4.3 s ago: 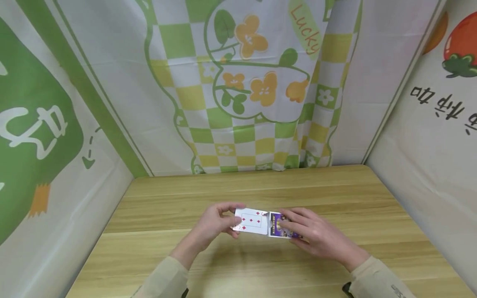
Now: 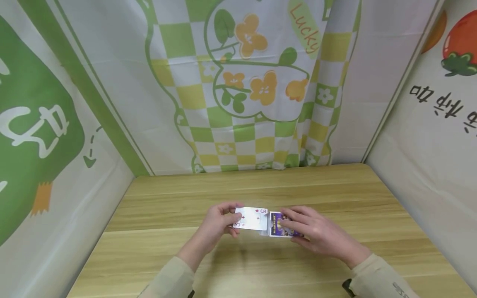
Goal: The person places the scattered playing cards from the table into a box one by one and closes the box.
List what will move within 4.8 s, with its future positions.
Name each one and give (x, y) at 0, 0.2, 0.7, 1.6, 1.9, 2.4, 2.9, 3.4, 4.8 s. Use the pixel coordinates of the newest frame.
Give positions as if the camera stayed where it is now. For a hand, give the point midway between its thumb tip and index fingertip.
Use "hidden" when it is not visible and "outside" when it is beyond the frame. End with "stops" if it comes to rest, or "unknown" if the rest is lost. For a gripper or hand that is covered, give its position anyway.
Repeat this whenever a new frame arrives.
three of diamonds playing card: (250, 218) (252, 219) (251, 217) (251, 213) (253, 217) (253, 220) (254, 223) (252, 224) (260, 222)

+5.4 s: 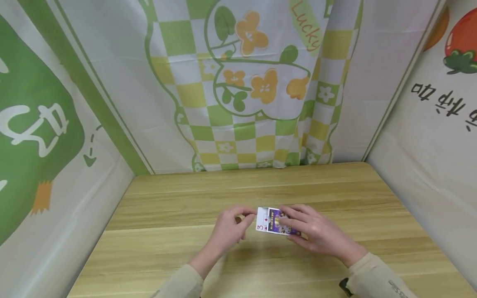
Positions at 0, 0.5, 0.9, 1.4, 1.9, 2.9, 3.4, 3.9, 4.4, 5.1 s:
purple playing card box: (284, 222) (284, 220) (284, 220) (284, 219) (284, 217) (276, 205) (270, 207) (267, 211) (273, 217) (273, 222)
right hand: (276, 228) (275, 225) (275, 225) (276, 225) (276, 221) (270, 211) (271, 211) (276, 200) stops

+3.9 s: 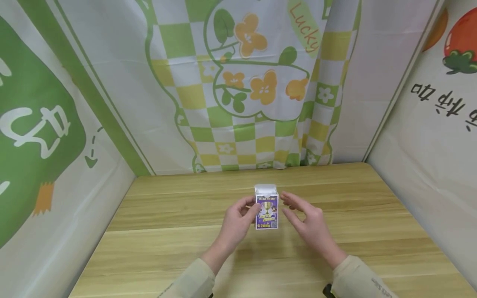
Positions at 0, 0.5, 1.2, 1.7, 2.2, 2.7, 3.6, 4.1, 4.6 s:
purple playing card box: (267, 211) (272, 218) (273, 222) (273, 224) stops
left hand: (254, 201) (255, 201) (258, 207) (259, 210) stops

